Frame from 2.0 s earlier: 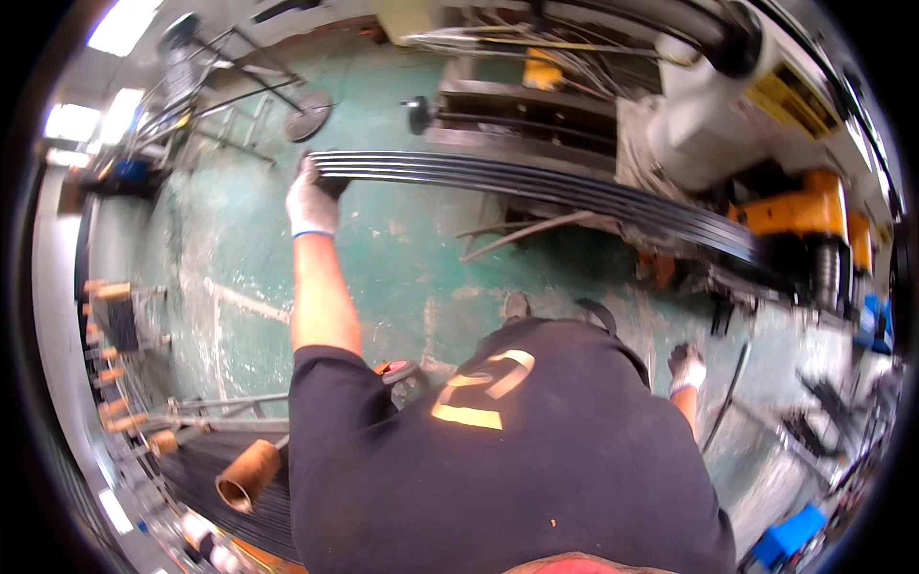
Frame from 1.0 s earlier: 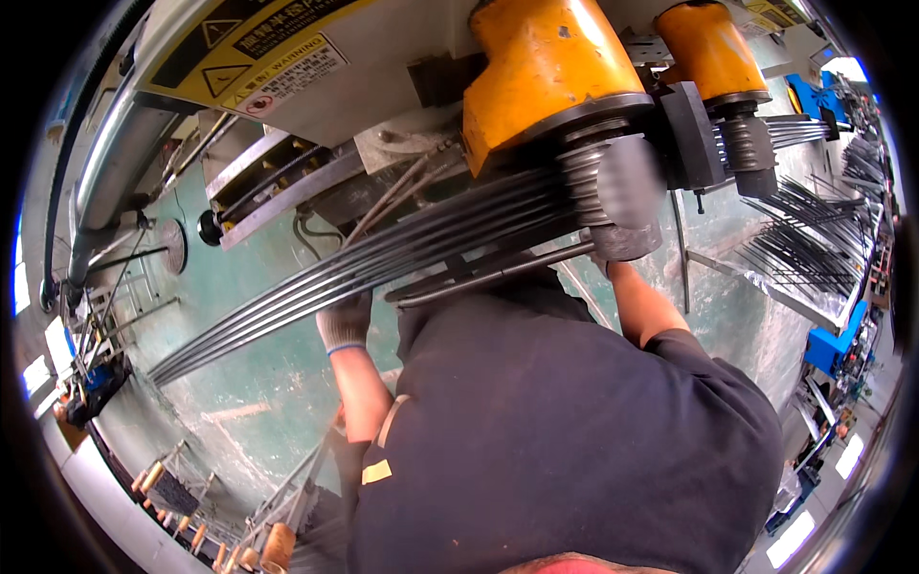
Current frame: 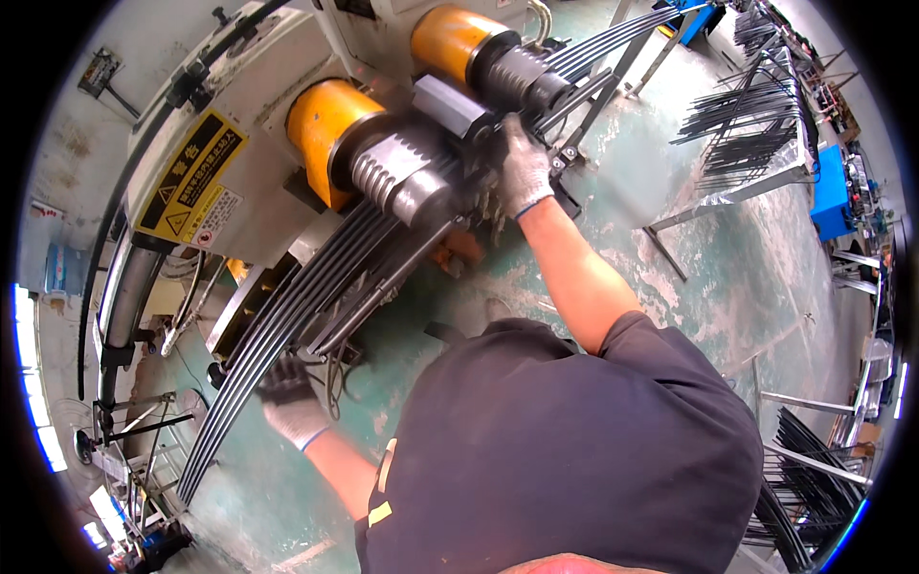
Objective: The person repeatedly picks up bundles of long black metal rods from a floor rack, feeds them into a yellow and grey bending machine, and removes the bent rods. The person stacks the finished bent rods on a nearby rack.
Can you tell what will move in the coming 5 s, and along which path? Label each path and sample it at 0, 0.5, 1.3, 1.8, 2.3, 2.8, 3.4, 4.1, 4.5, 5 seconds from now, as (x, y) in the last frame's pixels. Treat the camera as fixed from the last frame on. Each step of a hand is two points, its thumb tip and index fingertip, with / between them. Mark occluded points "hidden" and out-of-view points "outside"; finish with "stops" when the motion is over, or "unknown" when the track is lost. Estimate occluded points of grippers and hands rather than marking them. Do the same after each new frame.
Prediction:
bundle of long black metal rods: (462, 169) (441, 169) (480, 174) (469, 182) (468, 181) (470, 181) (471, 175) (473, 164) (471, 156) (487, 159)
left hand: (261, 386)/(267, 360) (216, 403)/(205, 391) (73, 174)/(75, 159) outside/(201, 8) outside/(200, 0) outside outside/(208, 9) (171, 51)/(182, 54) (180, 52)/(178, 75) (124, 127)/(142, 89)
right hand: (509, 118)/(501, 119) (479, 109)/(474, 119) (469, 110)/(470, 113) (472, 112)/(467, 110) (474, 114)/(468, 110) (474, 113)/(470, 111) (471, 118)/(470, 118) (469, 131)/(467, 133) (462, 140)/(459, 143) (473, 131)/(468, 127)

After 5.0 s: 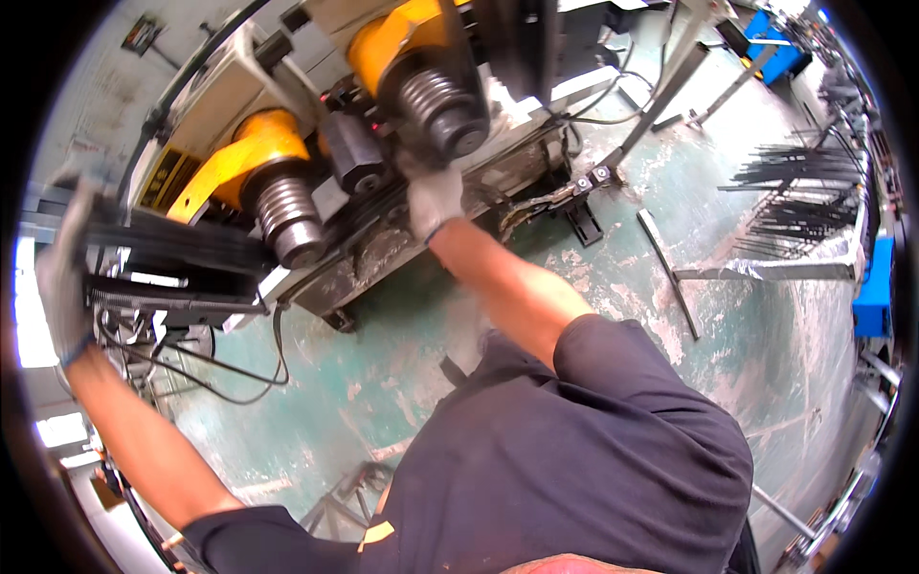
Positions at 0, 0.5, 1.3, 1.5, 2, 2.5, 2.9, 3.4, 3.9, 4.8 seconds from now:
bundle of long black metal rods: (376, 208) (723, 328) (843, 224) hidden hidden hidden hidden hidden hidden hidden
left hand: (82, 231)/(89, 196) (297, 429)/(306, 408) (710, 313)/(701, 296) (672, 352)/(663, 338) (447, 565)/(434, 565) outside outside outside outside outside
right hand: (400, 162)/(407, 154) (735, 253)/(729, 255) (828, 211)/(833, 206) (780, 227)/(787, 222) (518, 397)/(512, 380) outside/(310, 570) outside/(320, 569) outside/(318, 573) outside outside/(321, 569)

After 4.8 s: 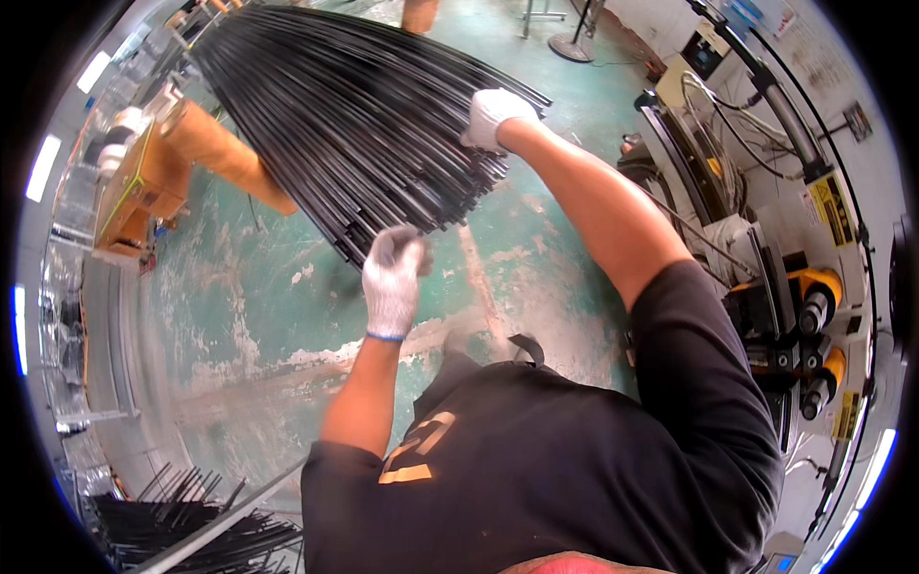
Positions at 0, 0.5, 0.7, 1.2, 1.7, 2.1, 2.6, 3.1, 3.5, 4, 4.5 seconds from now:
bundle of long black metal rods: hidden hidden (483, 149) (587, 290) (728, 343) (774, 315) (778, 311) (780, 343) (781, 348) (763, 302) (767, 302)
left hand: (415, 242)/(414, 234) (402, 251)/(406, 240) (481, 227)/(490, 225) (561, 215)/(570, 217) (717, 203)/(718, 205) (740, 130)/(749, 136) (731, 145)/(736, 152) (740, 173)/(745, 176) (752, 197)/(754, 207) (726, 157)/(729, 166) (750, 182)/(747, 197)
right hand: (478, 135)/(489, 127) (492, 144)/(509, 147) (600, 274)/(614, 246) (701, 455)/(702, 457) (734, 469)/(743, 460) (771, 417)/(769, 414) (791, 390)/(791, 383) (779, 373)/(782, 372) (781, 373)/(781, 369) (779, 384)/(773, 378) (764, 386)/(764, 392)

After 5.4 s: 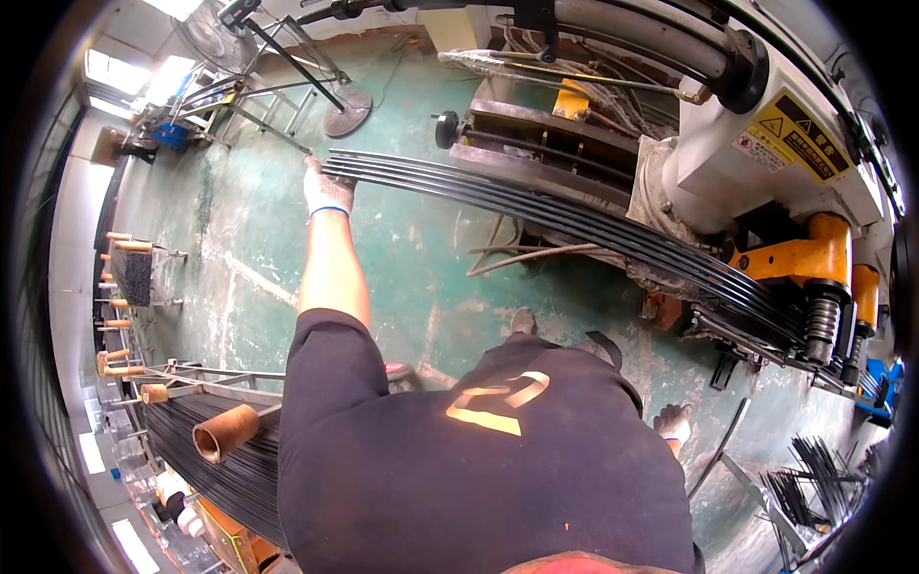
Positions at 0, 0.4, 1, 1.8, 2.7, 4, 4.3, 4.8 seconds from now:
bundle of long black metal rods: (740, 291) (740, 294) (740, 294) (762, 301) (685, 333) (798, 329) (816, 352) (825, 362)
left hand: (307, 163)/(332, 153) (322, 161)/(329, 149) (319, 157)/(340, 148) (316, 157)/(341, 149) (568, 290)/(564, 286) (517, 189)/(539, 179) (631, 125)/(601, 100) unknown
right hand: (658, 430)/(663, 420) (668, 417)/(673, 411) (664, 423)/(665, 418) (670, 398)/(662, 399) (701, 360)/(698, 367) (804, 356)/(798, 345) (814, 353)/(812, 344) (838, 326)/(834, 318)

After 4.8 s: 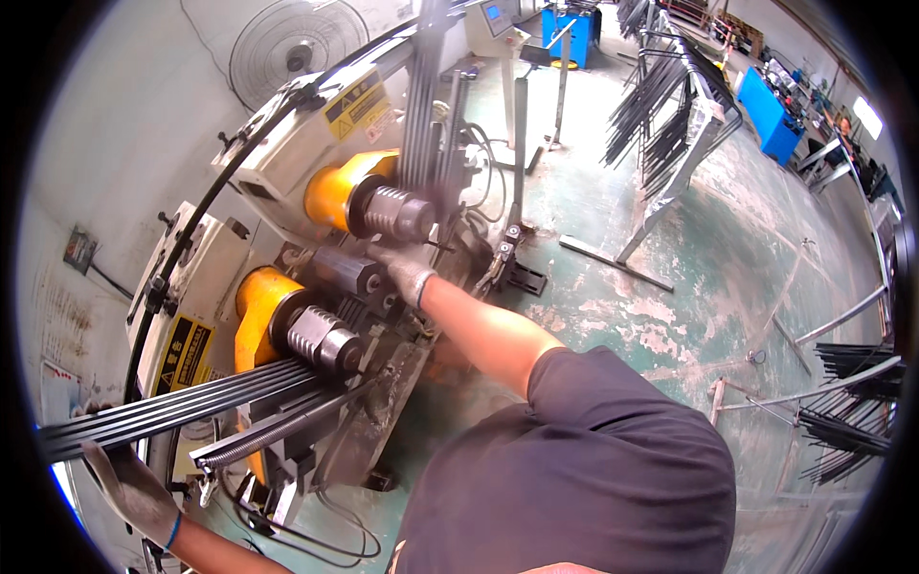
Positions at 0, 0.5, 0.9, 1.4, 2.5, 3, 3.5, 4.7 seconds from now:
bundle of long black metal rods: (366, 313) (361, 305) (363, 306) (357, 308) (373, 310) (370, 317) (375, 302) (746, 116)
left hand: (86, 444)/(86, 409) (131, 211)/(139, 208) (134, 218)/(131, 213) (127, 230)/(135, 228) unknown
right hand: (370, 245)/(371, 243) (373, 248)/(374, 241) (372, 253)/(373, 241) (368, 250)/(375, 229) (377, 271)/(376, 264) (379, 269)/(378, 268) (377, 267)/(375, 264) (725, 113)/(730, 112)

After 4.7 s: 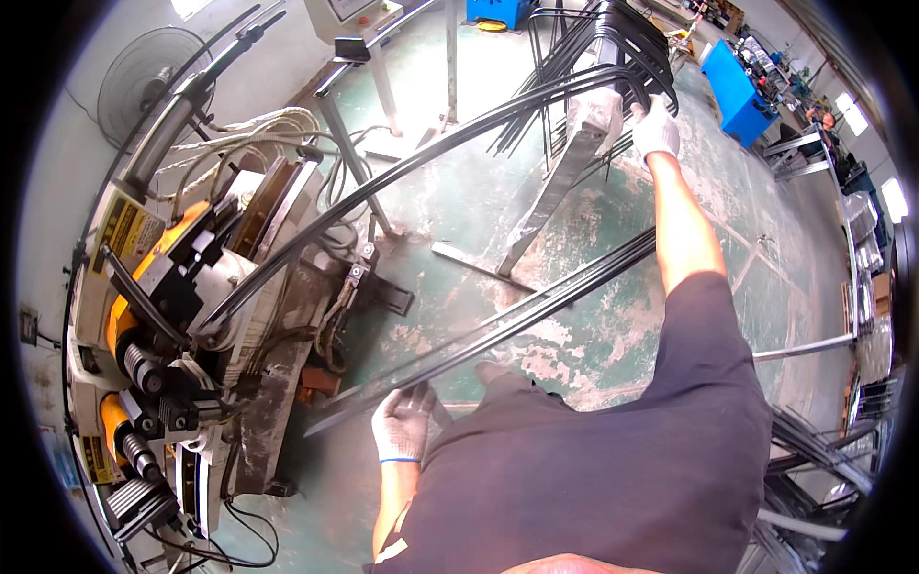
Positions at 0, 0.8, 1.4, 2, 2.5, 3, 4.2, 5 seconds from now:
bundle of long black metal rods: hidden hidden hidden hidden hidden outside (202, 520) (173, 454)
left hand: (391, 397)/(399, 383) (366, 513)/(360, 508) outside outside outside outside outside (167, 519)/(165, 511)
right hand: (635, 106)/(648, 103) (530, 290)/(537, 277) outside outside outside outside (220, 379)/(214, 380) (178, 374)/(176, 368)

